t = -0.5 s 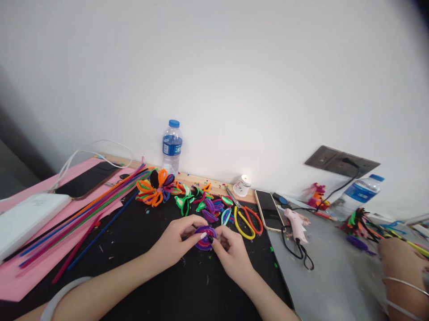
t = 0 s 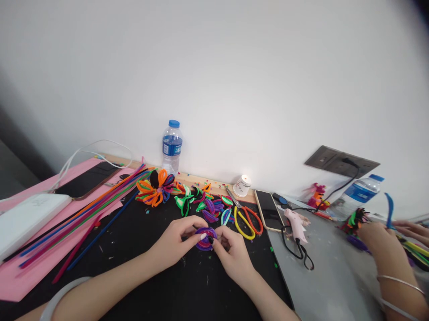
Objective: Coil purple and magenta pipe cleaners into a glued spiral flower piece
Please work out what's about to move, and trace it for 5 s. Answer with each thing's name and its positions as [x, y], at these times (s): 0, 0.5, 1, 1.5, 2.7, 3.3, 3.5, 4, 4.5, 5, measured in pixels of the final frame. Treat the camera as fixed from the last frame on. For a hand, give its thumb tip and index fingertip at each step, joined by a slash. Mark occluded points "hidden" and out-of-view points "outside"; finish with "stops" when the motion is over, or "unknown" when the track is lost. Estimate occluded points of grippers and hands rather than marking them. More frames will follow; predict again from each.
left hand: [205, 234]/[208, 231] [204, 238]/[209, 234] [203, 237]/[208, 236] [203, 235]/[207, 234] [203, 236]/[208, 237] [203, 237]/[207, 239] [204, 237]/[207, 240] [202, 238]/[204, 242] [200, 241]/[202, 243] [201, 242]/[202, 243]

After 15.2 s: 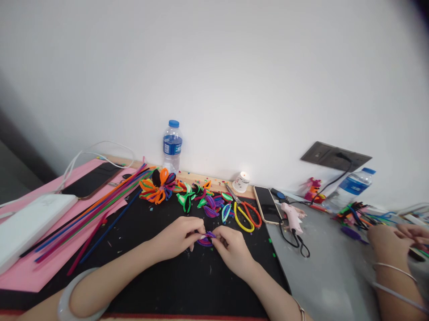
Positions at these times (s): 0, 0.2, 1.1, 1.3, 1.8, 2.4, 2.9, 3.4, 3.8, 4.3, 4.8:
right hand: [214, 238]/[213, 243] [214, 238]/[213, 243] [216, 234]/[212, 233] [217, 233]/[213, 235] [216, 234]/[213, 234] [215, 235]/[214, 237] [215, 235]/[214, 236] [214, 235]/[214, 239] [214, 236]/[215, 240] [214, 235]/[214, 236] [217, 234]/[217, 239]

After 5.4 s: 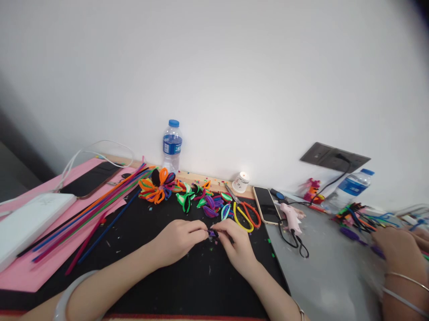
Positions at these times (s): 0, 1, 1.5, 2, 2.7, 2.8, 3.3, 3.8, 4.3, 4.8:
pink hot glue gun: [292, 217] [292, 217] [288, 211] [294, 214] [294, 198] [286, 201] [244, 224] stops
left hand: [200, 236]/[205, 240] [202, 234]/[205, 240] [201, 230]/[204, 238] [202, 231]/[204, 240] stops
right hand: [221, 233]/[213, 231] [220, 234]/[211, 233] [281, 210]/[290, 204] [288, 217]/[290, 214] [282, 208]/[282, 203] [274, 208]/[271, 201] [243, 230]/[238, 235] [240, 233]/[239, 233] stops

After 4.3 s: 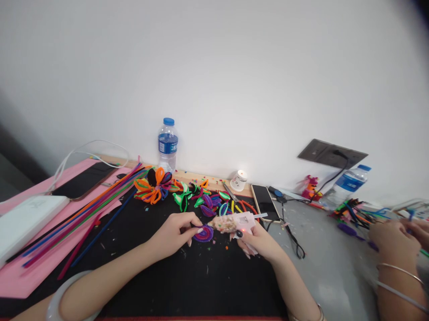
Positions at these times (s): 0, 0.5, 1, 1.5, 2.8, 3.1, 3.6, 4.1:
purple and magenta pipe cleaner spiral: [204, 234] [204, 232] [203, 231] [203, 229] [201, 225] [200, 224] stops
left hand: [200, 229]/[198, 233] [200, 228]/[197, 232] [200, 226]/[197, 230] [200, 225]/[196, 229] [198, 221]/[194, 221] [197, 219]/[194, 219] stops

